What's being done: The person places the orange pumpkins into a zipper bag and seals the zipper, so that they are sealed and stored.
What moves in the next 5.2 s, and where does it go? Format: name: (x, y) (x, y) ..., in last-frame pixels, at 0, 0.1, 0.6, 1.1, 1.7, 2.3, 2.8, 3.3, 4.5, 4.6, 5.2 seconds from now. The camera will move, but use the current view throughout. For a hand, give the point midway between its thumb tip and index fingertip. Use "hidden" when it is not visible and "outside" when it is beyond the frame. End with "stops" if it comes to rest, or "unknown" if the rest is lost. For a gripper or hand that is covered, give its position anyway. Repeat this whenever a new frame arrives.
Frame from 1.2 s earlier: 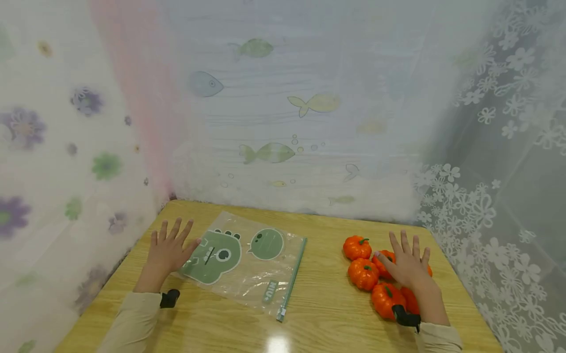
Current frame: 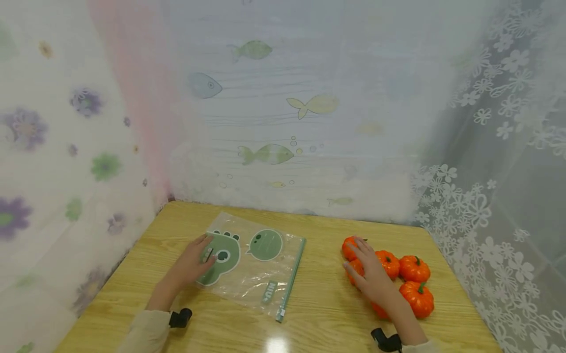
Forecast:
clear zipper bag with green dinosaur print: (242, 265) (242, 265) (242, 265) (242, 265) (242, 265) (243, 263) (243, 263) (244, 264) (251, 263) (252, 263) (256, 260)
left hand: (213, 247) (217, 247) (246, 258) (267, 273) (288, 275) (290, 278) (288, 278) (288, 272) (285, 253) (284, 252) (276, 240)
right hand: (341, 253) (335, 257) (315, 271) (307, 269) (303, 260) (298, 264) (290, 266) (289, 263) (288, 252) (288, 251) (294, 243)

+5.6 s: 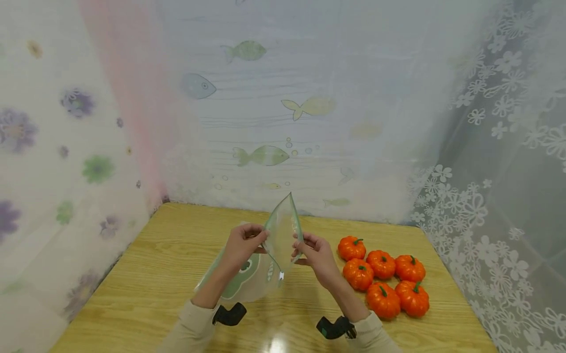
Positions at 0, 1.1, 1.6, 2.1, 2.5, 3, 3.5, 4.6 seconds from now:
clear zipper bag with green dinosaur print: (255, 258) (258, 252) (260, 249) (260, 238) (260, 238) (257, 245) (255, 248) (250, 245)
left hand: (266, 233) (259, 221) (247, 214) (238, 206) (240, 208) (250, 213) stops
right hand: (292, 239) (294, 231) (302, 225) (308, 217) (309, 219) (303, 225) (298, 226) (305, 226)

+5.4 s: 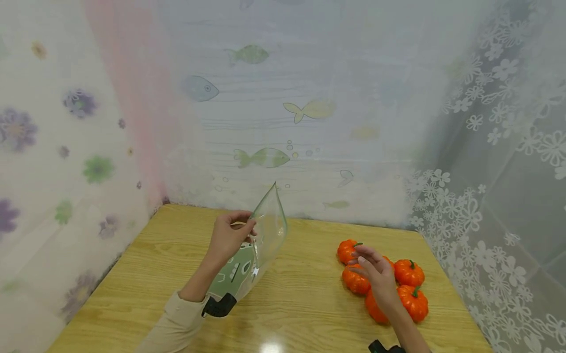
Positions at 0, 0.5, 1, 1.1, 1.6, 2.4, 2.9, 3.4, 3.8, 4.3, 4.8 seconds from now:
small orange pumpkin: (413, 303) (413, 303) (413, 303) (413, 303) (413, 303) (412, 303) (414, 296) (415, 284) (407, 282) (391, 281) (379, 280)
right hand: (354, 253) (392, 260) (410, 273) (412, 276) (410, 287) (409, 300) (414, 293) (415, 282) (407, 280) (392, 280) (380, 278)

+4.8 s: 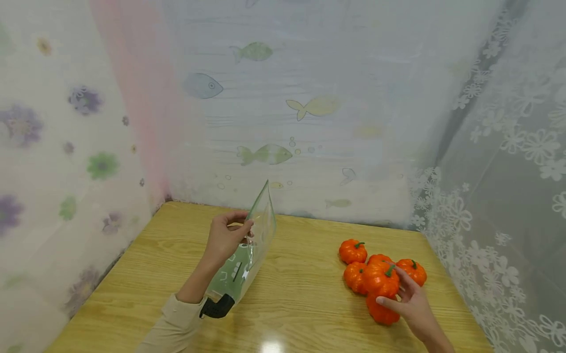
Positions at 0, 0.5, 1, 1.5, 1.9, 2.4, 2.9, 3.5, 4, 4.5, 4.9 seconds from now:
small orange pumpkin: (381, 280) (363, 283) (338, 283) (303, 282) (292, 277) (284, 253) (276, 231) (269, 227) (271, 234) stops
right hand: (382, 278) (363, 281) (338, 281) (303, 279) (291, 274) (284, 251) (277, 230) (269, 226) (271, 232) stops

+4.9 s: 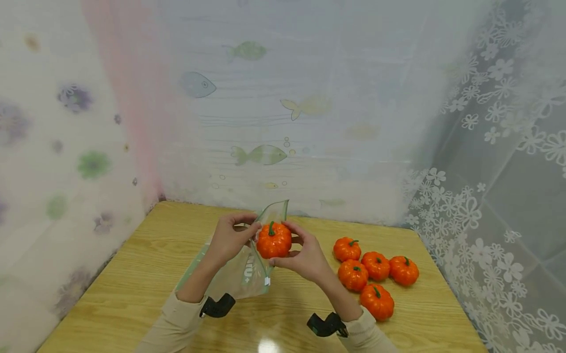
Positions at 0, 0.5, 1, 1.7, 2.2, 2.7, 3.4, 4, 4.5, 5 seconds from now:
small orange pumpkin: (274, 240) (272, 238) (273, 238) (272, 237) (273, 235) (270, 234) (239, 263) (239, 269) stops
left hand: (258, 221) (258, 219) (261, 220) (261, 217) (262, 216) (258, 214) (254, 212) (248, 216) (245, 215) (242, 216)
right hand: (273, 239) (270, 237) (271, 237) (270, 235) (270, 235) (269, 231) (275, 224) (299, 240) (326, 263) (350, 274)

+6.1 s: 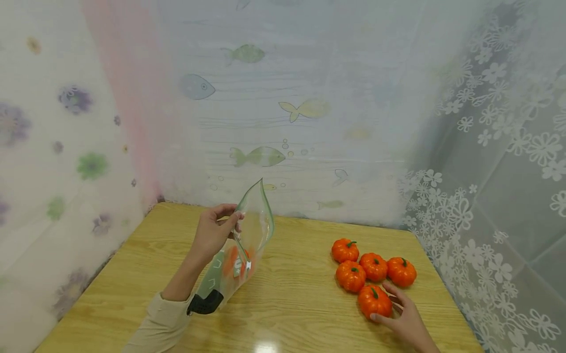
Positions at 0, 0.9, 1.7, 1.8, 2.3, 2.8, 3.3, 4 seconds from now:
small orange pumpkin: (374, 303) (374, 303) (367, 296) (364, 296) (349, 293) (337, 288) (327, 276) (315, 255)
right hand: (374, 298) (373, 300) (365, 292) (363, 292) (349, 291) (337, 286) (328, 273) (316, 252)

